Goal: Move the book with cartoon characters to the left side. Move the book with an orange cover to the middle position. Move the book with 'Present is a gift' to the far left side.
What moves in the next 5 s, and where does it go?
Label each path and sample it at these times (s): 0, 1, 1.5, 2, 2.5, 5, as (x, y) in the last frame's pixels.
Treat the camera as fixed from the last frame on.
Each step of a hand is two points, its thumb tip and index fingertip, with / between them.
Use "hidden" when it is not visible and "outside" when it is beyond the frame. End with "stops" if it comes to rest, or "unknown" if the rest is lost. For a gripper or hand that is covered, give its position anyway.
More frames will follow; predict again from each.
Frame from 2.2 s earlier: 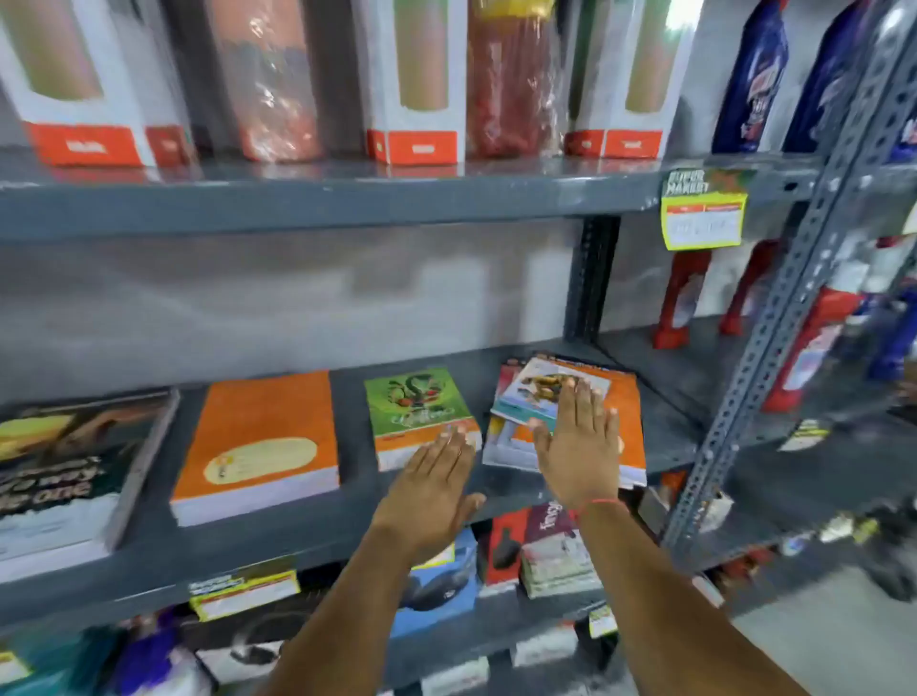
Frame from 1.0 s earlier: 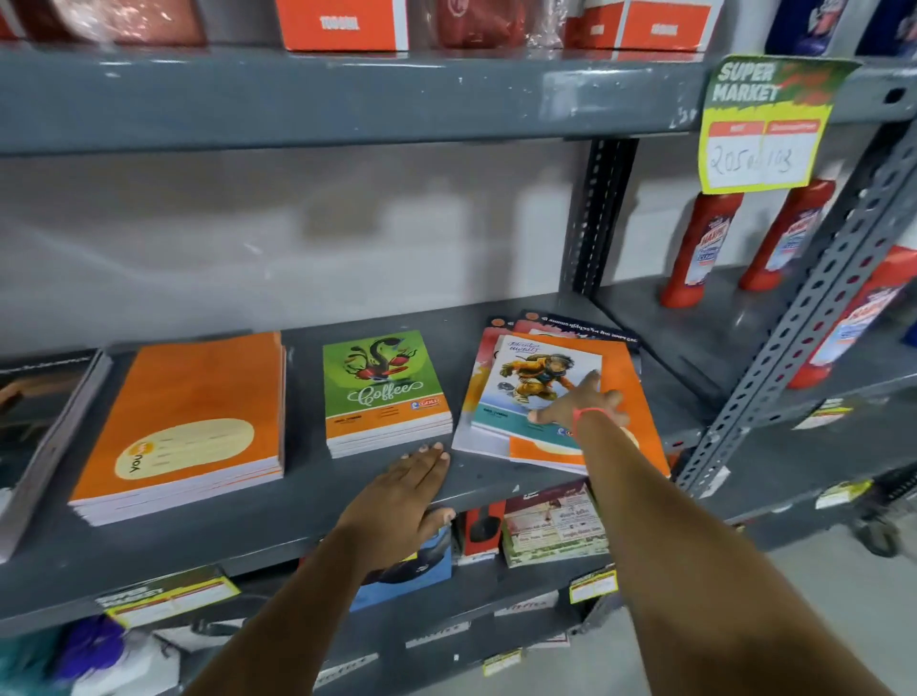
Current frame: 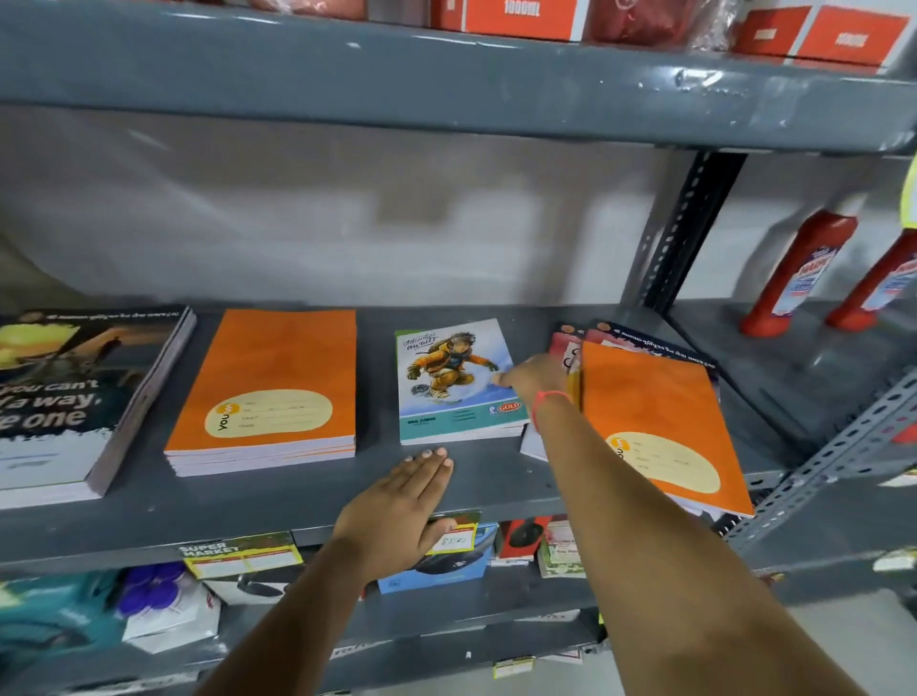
orange notebook: (659, 423) (663, 420) (512, 338) (276, 370) (283, 380) (273, 382)
'Present is a gift' notebook: (652, 343) (652, 343) (652, 343) (652, 343) (652, 343) (77, 391)
left hand: (454, 500)/(446, 486) (606, 455)/(604, 458) (447, 390)/(446, 396) (181, 433)/(173, 440) (194, 407)/(207, 393) unknown
right hand: (493, 377)/(512, 385) (744, 501)/(735, 525) (573, 390)/(588, 381) (349, 402)/(343, 403) (377, 382)/(386, 382) (59, 446)/(101, 440)

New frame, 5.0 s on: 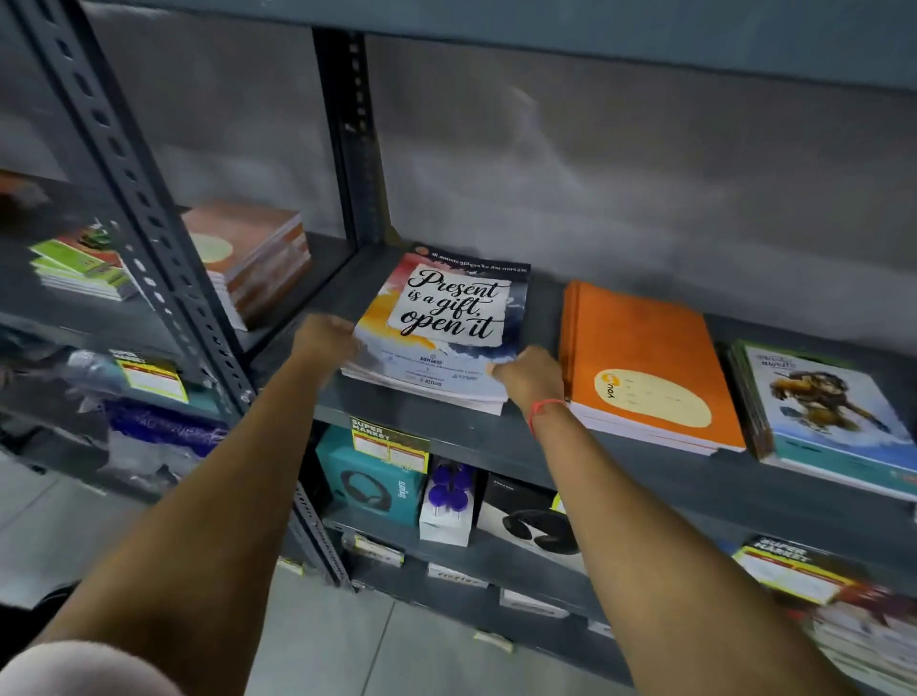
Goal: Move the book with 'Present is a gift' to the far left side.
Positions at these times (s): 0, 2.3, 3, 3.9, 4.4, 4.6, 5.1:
'Present is a gift' notebook: (444, 319) (403, 291) (403, 291) hidden hidden hidden hidden
'Present is a gift' notebook: hidden hidden (490, 318) (437, 330) (440, 323) stops

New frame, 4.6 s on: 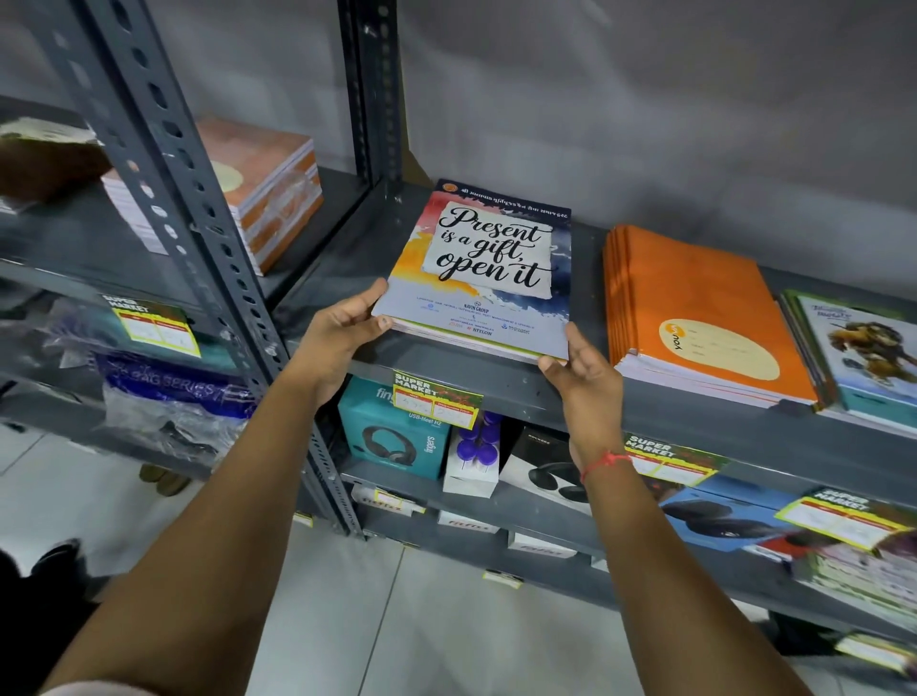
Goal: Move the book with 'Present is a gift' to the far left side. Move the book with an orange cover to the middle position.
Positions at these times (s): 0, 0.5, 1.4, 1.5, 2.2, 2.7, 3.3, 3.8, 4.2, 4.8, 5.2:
left hand: (386, 329)/(382, 292) (389, 319)/(381, 288) (389, 310)/(379, 284) (389, 309)/(379, 284) (400, 304)/(380, 278) (655, 344)/(627, 314) (652, 358)/(628, 332) (651, 357)/(629, 328) (646, 351)/(626, 328) (645, 353)/(622, 327) (642, 346)/(618, 323)
right hand: (540, 365)/(567, 325) (543, 357)/(566, 324) (545, 349)/(569, 323) (545, 348)/(569, 324) (559, 361)/(569, 332) (828, 387)/(857, 372) (781, 392)/(799, 363) (785, 388)/(794, 357) (781, 388)/(790, 358) (779, 386)/(787, 362) (790, 384)/(789, 362)

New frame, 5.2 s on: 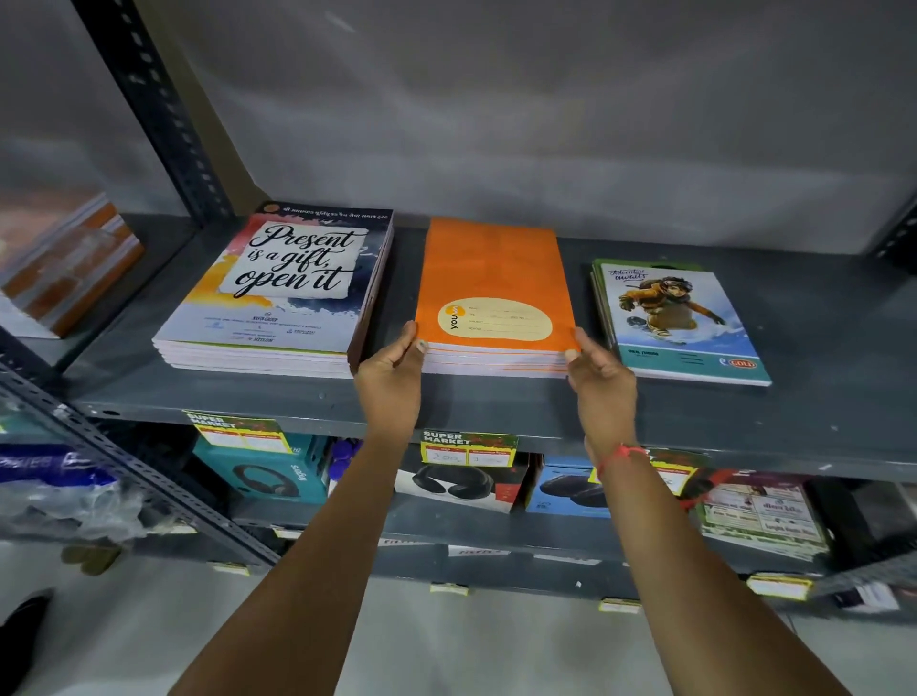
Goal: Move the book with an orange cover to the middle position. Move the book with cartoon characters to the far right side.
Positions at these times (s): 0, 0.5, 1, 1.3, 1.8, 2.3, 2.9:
small notebook with cartoon monkey cover: (678, 319) (678, 319) (662, 316) (659, 315) (657, 309) (657, 306) (666, 305)
left hand: (419, 342)/(404, 323) (670, 347)/(622, 322) (649, 375)/(620, 332) (641, 372)/(619, 335) (635, 362)/(612, 341) (627, 359)/(615, 343) (622, 354)/(611, 337)
right hand: (567, 352)/(574, 330) (779, 354)/(792, 340) (751, 383)/(748, 342) (750, 377)/(752, 340) (747, 370)/(753, 343) (754, 367)/(756, 345) (767, 371)/(767, 353)

